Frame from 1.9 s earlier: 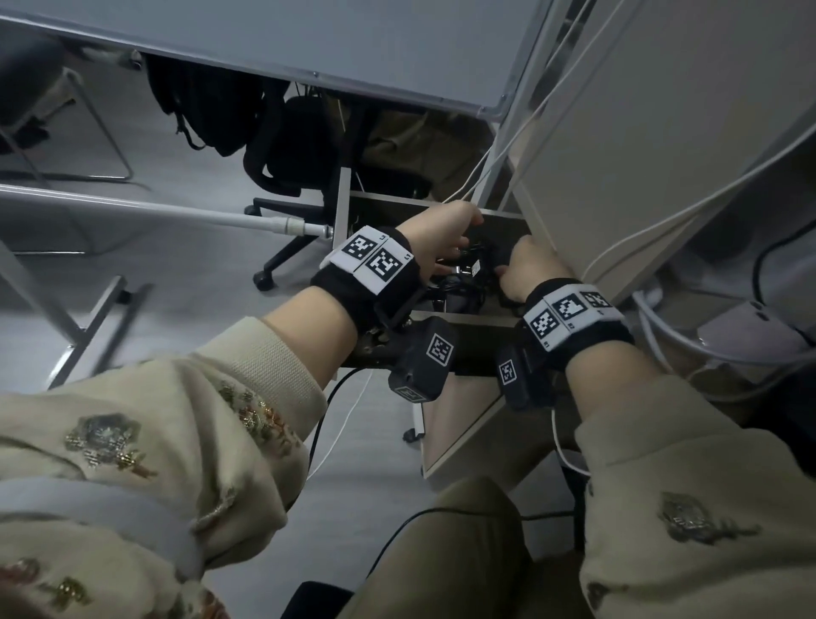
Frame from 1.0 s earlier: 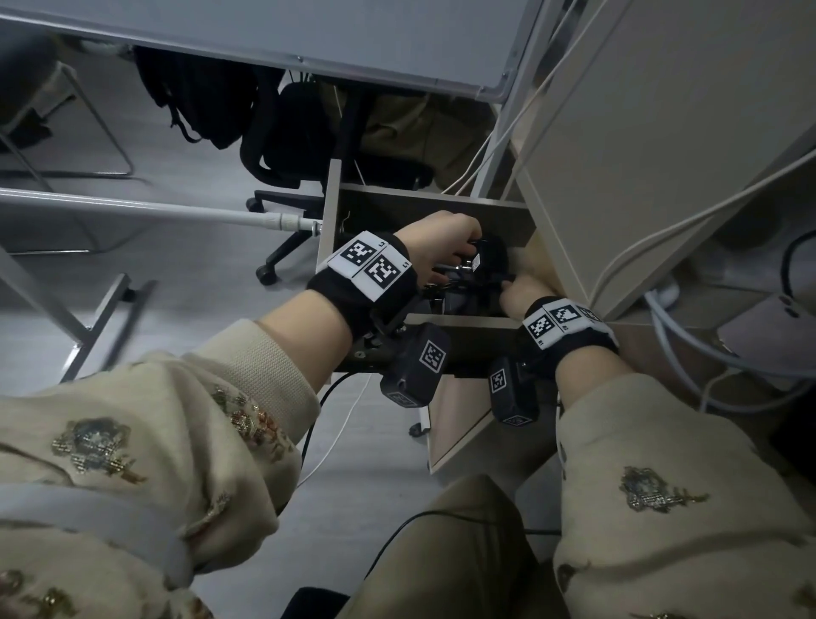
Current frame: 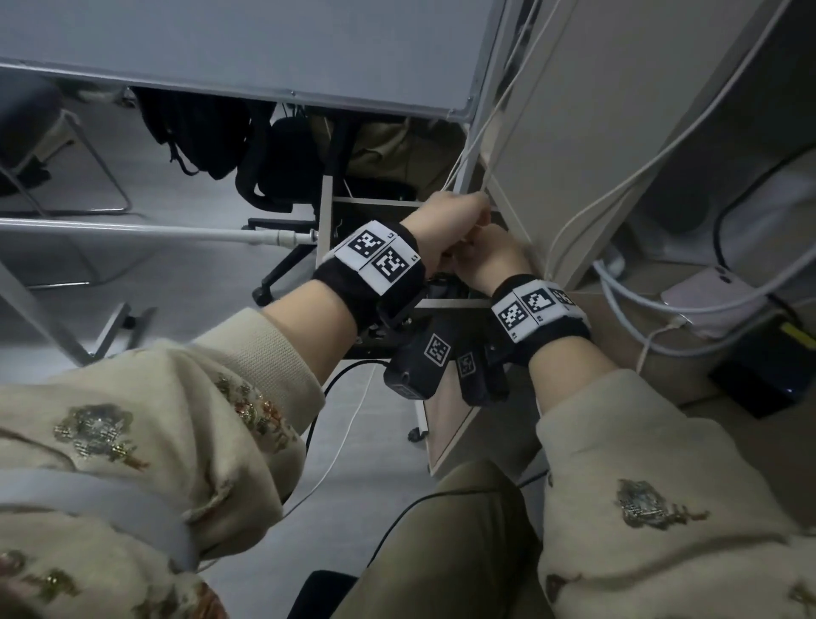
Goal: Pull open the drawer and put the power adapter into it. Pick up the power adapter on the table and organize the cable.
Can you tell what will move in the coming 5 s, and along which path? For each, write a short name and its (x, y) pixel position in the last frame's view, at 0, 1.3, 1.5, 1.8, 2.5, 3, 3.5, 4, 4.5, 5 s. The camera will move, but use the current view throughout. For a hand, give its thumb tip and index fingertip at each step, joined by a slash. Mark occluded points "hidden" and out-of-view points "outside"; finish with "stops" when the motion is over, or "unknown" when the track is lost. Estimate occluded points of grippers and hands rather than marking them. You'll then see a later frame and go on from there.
right hand: (458, 246)/(460, 263) outside outside unknown

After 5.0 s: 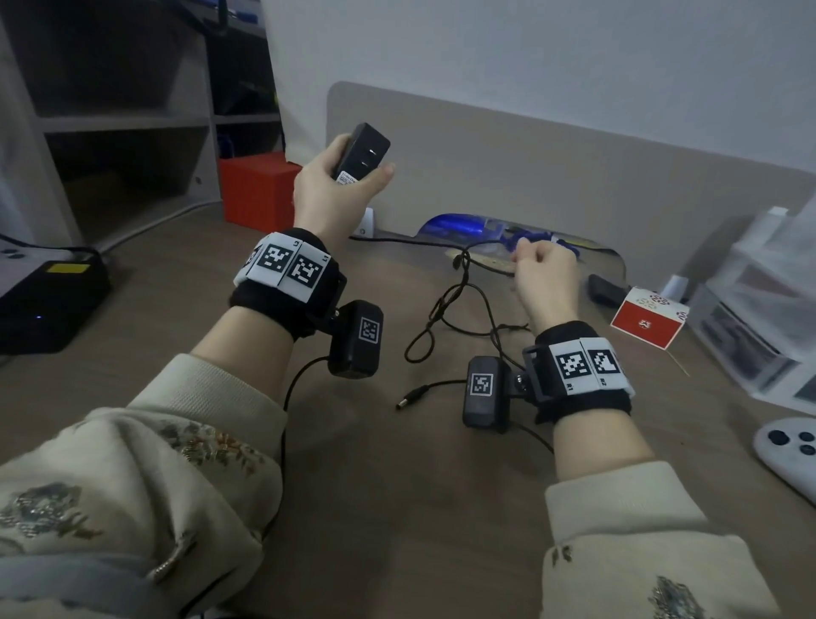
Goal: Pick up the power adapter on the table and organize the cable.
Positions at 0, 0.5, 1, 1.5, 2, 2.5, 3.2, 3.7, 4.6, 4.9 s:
black power adapter with white label: (360, 157) (376, 181) (378, 183) (415, 195) (450, 195) (432, 219) (428, 243) (426, 266) (447, 256) (464, 216)
left hand: (387, 164)/(375, 164) (407, 193)/(395, 177) (393, 202)/(376, 157) (444, 217)/(422, 190) (475, 214)/(444, 218) (456, 245)/(430, 225) (427, 263)/(422, 254) (418, 281)/(426, 254) (433, 277)/(450, 274) (450, 233)/(467, 237)
right hand: (526, 238)/(510, 258) (501, 232)/(485, 247) (488, 247)/(480, 251) (475, 254)/(467, 238) (428, 272)/(414, 275) (442, 259)/(457, 273) (457, 263)/(474, 274) (457, 267)/(454, 272) (471, 238)/(458, 257) (490, 211)/(463, 257)

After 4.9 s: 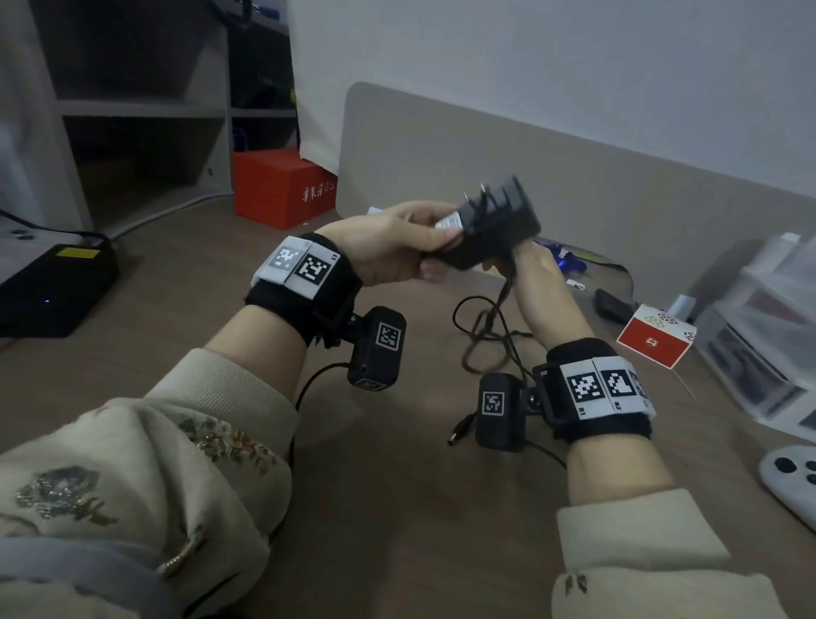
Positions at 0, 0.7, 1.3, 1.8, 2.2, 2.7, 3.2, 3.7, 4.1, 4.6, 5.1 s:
black power adapter with white label: (486, 225) (390, 158) (427, 174) (479, 164) (430, 146) (462, 164) (467, 179) (442, 175) (436, 177) (397, 157) (402, 169)
left hand: (473, 241)/(487, 245) (401, 171)/(390, 173) (430, 190)/(425, 192) (476, 188)/(472, 205) (433, 167)/(425, 174) (460, 185)/(452, 199) (468, 196)/(459, 199) (443, 192)/(426, 177) (436, 193)/(419, 177) (399, 175)/(379, 162) (405, 187)/(384, 175)
right hand: (508, 220)/(478, 265) (501, 236)/(497, 274) (559, 253)/(563, 235) (476, 264)/(463, 247) (481, 279)/(468, 273) (534, 272)/(525, 250) (481, 262)/(459, 249) (487, 275)/(473, 267) (506, 280)/(496, 275) (549, 271)/(540, 267) (560, 291)/(564, 262)

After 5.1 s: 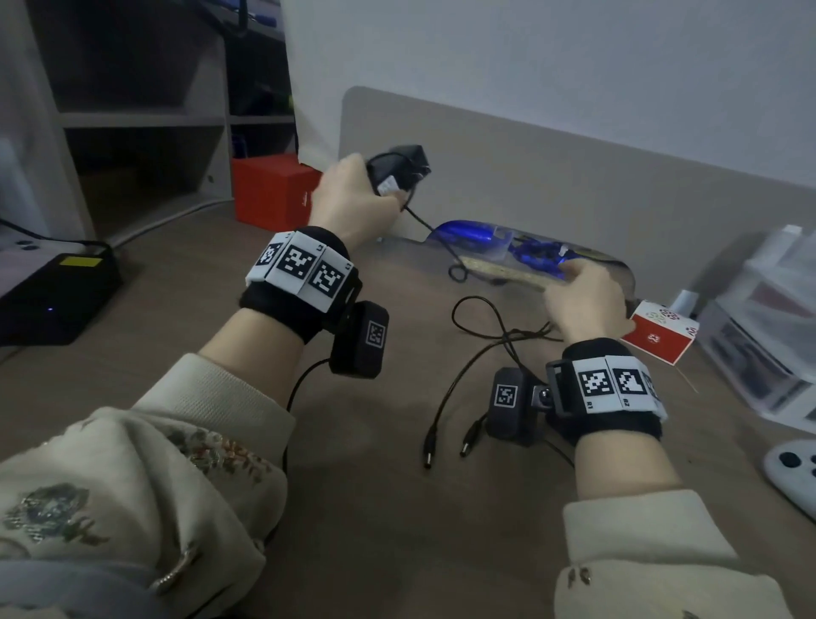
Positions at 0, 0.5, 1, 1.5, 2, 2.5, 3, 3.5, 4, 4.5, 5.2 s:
black power adapter with white label: (396, 171) (498, 213) (457, 212) (457, 233) (434, 271) (456, 280) (486, 259) (484, 185) (422, 134) (394, 132) (494, 204)
left hand: (400, 189)/(379, 177) (491, 227)/(489, 231) (446, 229)/(438, 206) (435, 243)/(440, 223) (420, 282)/(451, 255) (440, 296)/(477, 265) (457, 270)/(476, 269) (463, 207)/(473, 181) (419, 154)/(415, 146) (396, 147)/(377, 142) (488, 218)/(481, 206)
right hand: (558, 289)/(561, 260) (468, 260)/(461, 242) (467, 258)/(454, 263) (472, 250)/(472, 261) (448, 273)/(471, 274) (487, 257)/(471, 231) (485, 257)/(476, 224) (471, 257)/(455, 259) (517, 251)/(499, 252) (546, 265)/(539, 279) (452, 256)/(454, 233)

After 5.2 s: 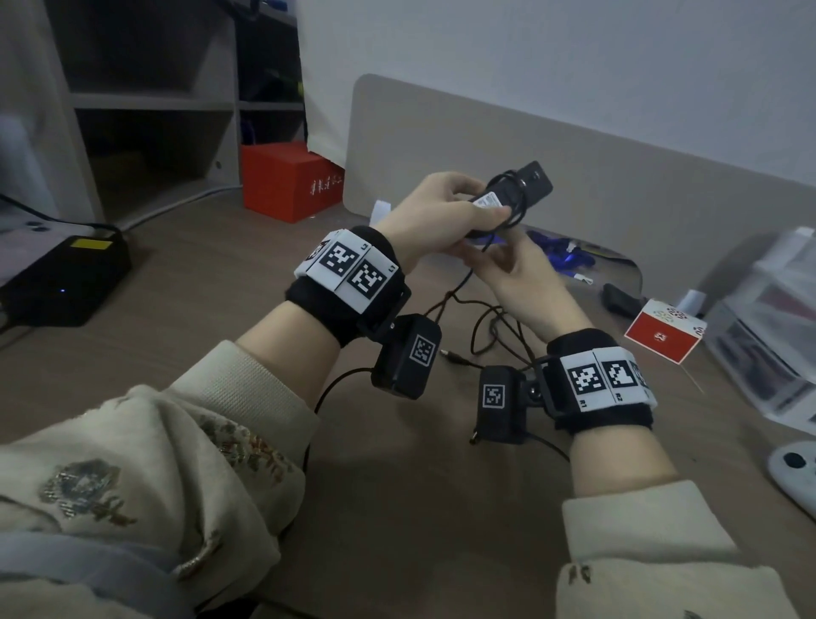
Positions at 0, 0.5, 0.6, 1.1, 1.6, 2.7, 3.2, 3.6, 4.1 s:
black power adapter with white label: (509, 197) (465, 183) (451, 182) (450, 198) (471, 260) (516, 182) (459, 196) (457, 232) (496, 276)
left hand: (502, 211)/(495, 199) (464, 200)/(463, 173) (450, 201)/(449, 180) (440, 211)/(439, 183) (457, 265)/(478, 240) (498, 207)/(498, 161) (452, 211)/(450, 161) (442, 240)/(457, 210) (469, 288)/(509, 253)
right hand: (464, 248)/(467, 225) (479, 246)/(464, 263) (473, 251)/(465, 269) (506, 223)/(507, 251) (496, 234)/(495, 250) (508, 231)/(493, 258) (504, 237)/(490, 256) (495, 230)/(494, 249) (507, 230)/(521, 235)

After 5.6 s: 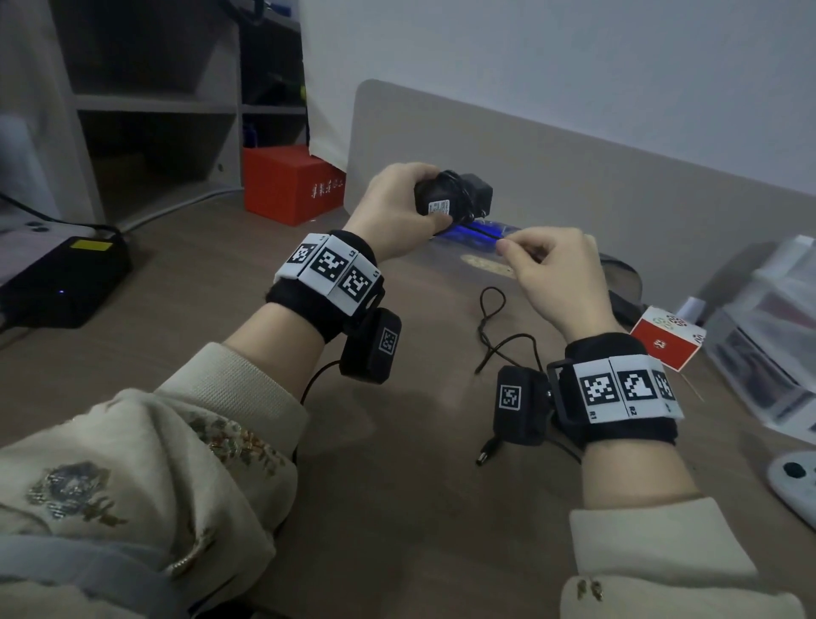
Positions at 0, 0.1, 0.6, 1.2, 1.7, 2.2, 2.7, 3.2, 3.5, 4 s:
black power adapter with white label: (454, 198) (450, 204) (473, 233) (462, 230) (500, 263) (505, 255) (504, 255) (501, 256) (484, 244) (479, 245)
left hand: (443, 214)/(444, 179) (441, 218)/(441, 177) (459, 244)/(471, 211) (452, 241)/(444, 211) (478, 279)/(505, 236) (482, 273)/(509, 231) (481, 276)/(506, 234) (478, 273)/(510, 229) (464, 264)/(490, 213) (462, 259)/(488, 230)
right hand: (501, 237)/(495, 255) (507, 226)/(505, 247) (512, 214)/(512, 230) (516, 212)/(515, 229) (516, 220)/(525, 231) (534, 212)/(555, 211) (556, 211)/(537, 227) (555, 208)/(547, 204) (541, 222)/(543, 204) (521, 242)/(520, 221)

